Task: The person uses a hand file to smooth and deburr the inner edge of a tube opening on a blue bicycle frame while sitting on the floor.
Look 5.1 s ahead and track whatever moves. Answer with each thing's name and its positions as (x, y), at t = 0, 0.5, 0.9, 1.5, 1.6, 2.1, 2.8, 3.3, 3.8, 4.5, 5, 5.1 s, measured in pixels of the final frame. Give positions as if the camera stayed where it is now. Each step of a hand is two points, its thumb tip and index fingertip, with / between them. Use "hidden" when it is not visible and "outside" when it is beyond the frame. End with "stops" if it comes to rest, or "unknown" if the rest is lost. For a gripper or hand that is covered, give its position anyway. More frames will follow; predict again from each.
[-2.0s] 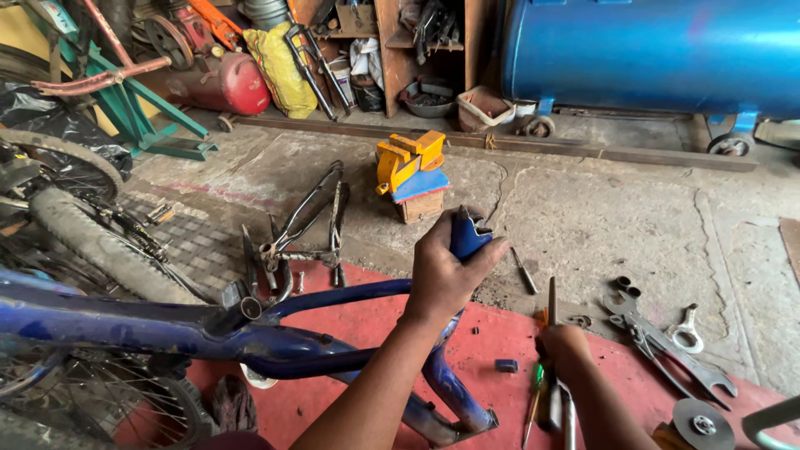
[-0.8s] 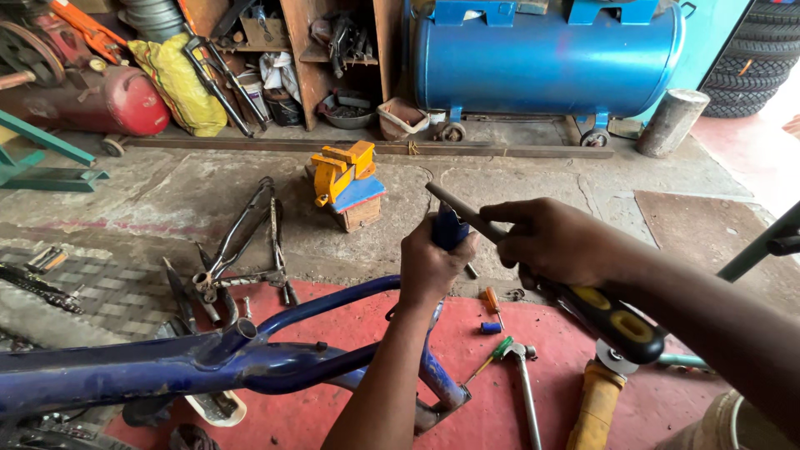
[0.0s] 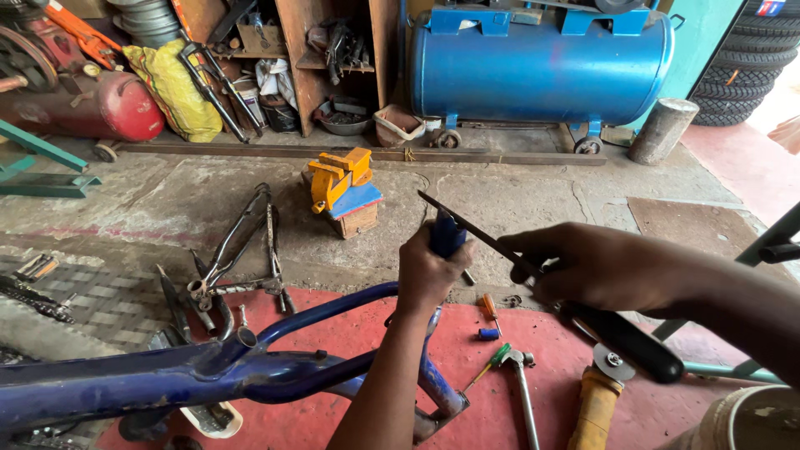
hand file with black and yellow handle: (540, 278) (536, 288) (513, 282) (514, 292) (497, 266) (504, 276) (504, 277) (520, 286) (508, 280) (495, 271) (510, 295) (490, 268)
blue bicycle frame: (258, 369) (259, 367) (257, 367) (256, 366) (251, 364) (258, 375) (255, 376) (252, 370) (256, 374) (254, 379) (245, 380) (243, 372)
left hand: (473, 242)/(455, 237) (472, 242)/(454, 241) (470, 246)/(453, 245) (470, 246)/(452, 239) (471, 247)/(454, 242) (479, 256)/(460, 248) (480, 254)/(459, 246) (477, 251)/(460, 249) (478, 255)/(458, 250) (480, 264)/(462, 256) (468, 258)/(454, 249) (472, 262)/(456, 249)
right hand: (541, 294)/(489, 254) (500, 278)/(483, 259) (487, 275)/(463, 248) (489, 285)/(465, 250) (482, 272)/(457, 238) (490, 279)/(469, 257) (492, 280)/(464, 251) (500, 286)/(473, 254) (498, 283)/(470, 261) (485, 278)/(455, 257) (487, 287)/(460, 249) (479, 275)/(453, 243)

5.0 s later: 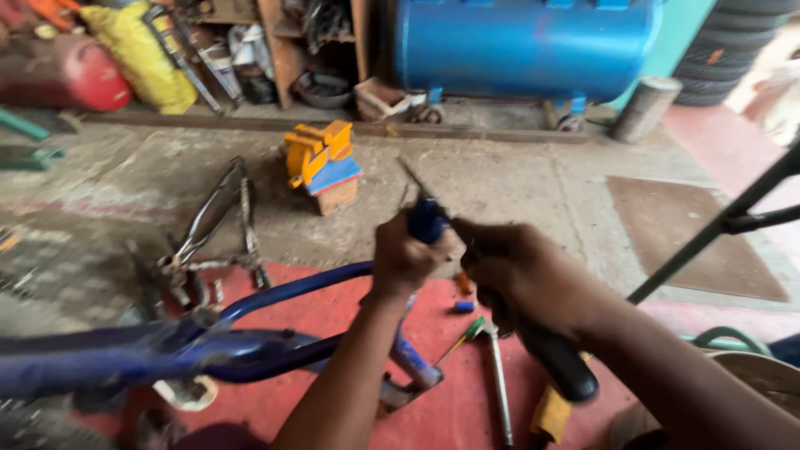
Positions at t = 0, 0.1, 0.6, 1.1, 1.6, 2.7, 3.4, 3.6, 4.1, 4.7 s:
hand file with black and yellow handle: (485, 262) (466, 235) (487, 265) (468, 234) (498, 264) (480, 238) (535, 285) (515, 269) (485, 248) (501, 276)
blue bicycle frame: (220, 347) (218, 340) (218, 344) (226, 344) (233, 345) (225, 341) (226, 342) (226, 345) (226, 347) (236, 344)
left hand: (447, 228)/(434, 219) (452, 232)/(437, 220) (450, 228)/(435, 220) (455, 234)/(440, 223) (461, 234)/(444, 223) (465, 239)/(449, 222) (458, 233)/(445, 226) stops
right hand: (461, 254)/(437, 217) (453, 242)/(430, 211) (467, 254)/(445, 225) (450, 239)/(431, 220) (471, 253)/(446, 217) (470, 246)/(444, 206) (523, 301)/(498, 239) (512, 282)/(477, 217) (491, 263)/(454, 209) (485, 275)/(465, 238)

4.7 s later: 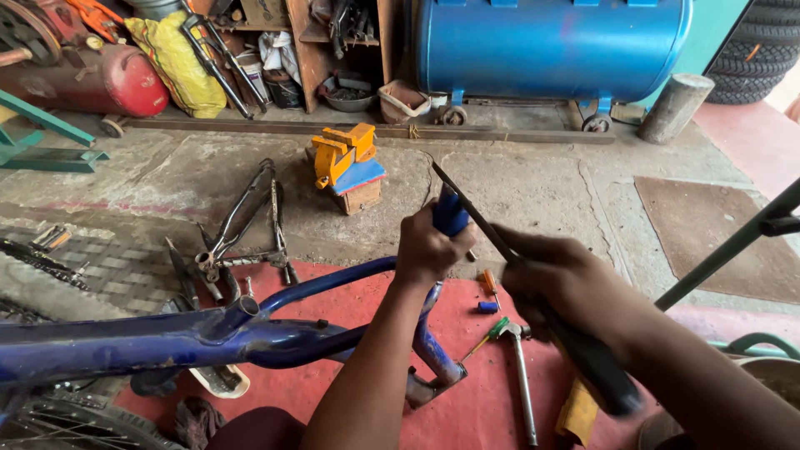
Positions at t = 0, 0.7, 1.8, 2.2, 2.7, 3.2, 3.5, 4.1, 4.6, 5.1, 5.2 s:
hand file with black and yellow handle: (519, 269) (530, 282) (521, 254) (525, 259) (485, 220) (483, 212) (509, 247) (494, 230) (499, 246) (523, 266) (513, 245)
right hand: (503, 268)/(482, 232) (558, 320)/(545, 280) (522, 265)/(500, 233) (529, 274)/(503, 235) (491, 237)/(475, 211) (487, 228)/(469, 205) (509, 260)/(487, 221) (493, 242)/(472, 212) (500, 259)/(482, 231) (521, 278)/(501, 238) (514, 260)/(493, 229)

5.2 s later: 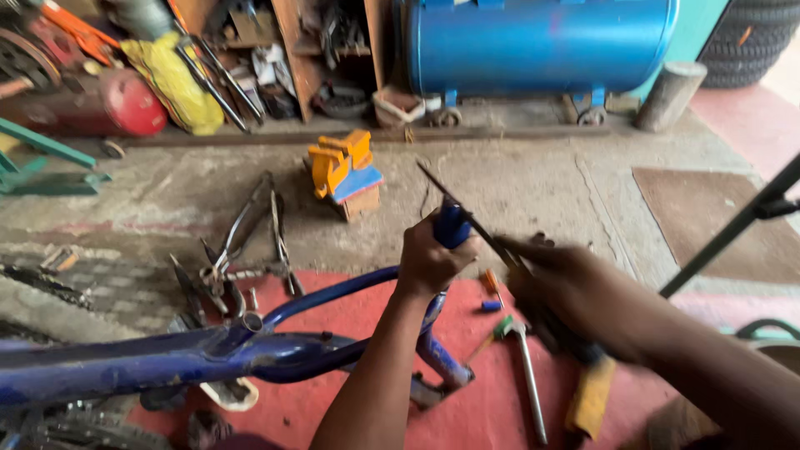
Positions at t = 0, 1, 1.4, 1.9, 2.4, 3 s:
hand file with black and yellow handle: (502, 252) (471, 229) (480, 229) (487, 242) (499, 269) (475, 229)
left hand: (473, 237)/(459, 231) (467, 239)/(455, 230) (471, 234)/(461, 230) (468, 233)/(456, 224) (451, 229)/(438, 225) (470, 242)/(459, 230)
right hand: (503, 267)/(484, 237) (469, 245)/(449, 218) (479, 247)/(458, 215) (496, 258)/(478, 232) (494, 280)/(471, 243) (478, 240)/(460, 216)

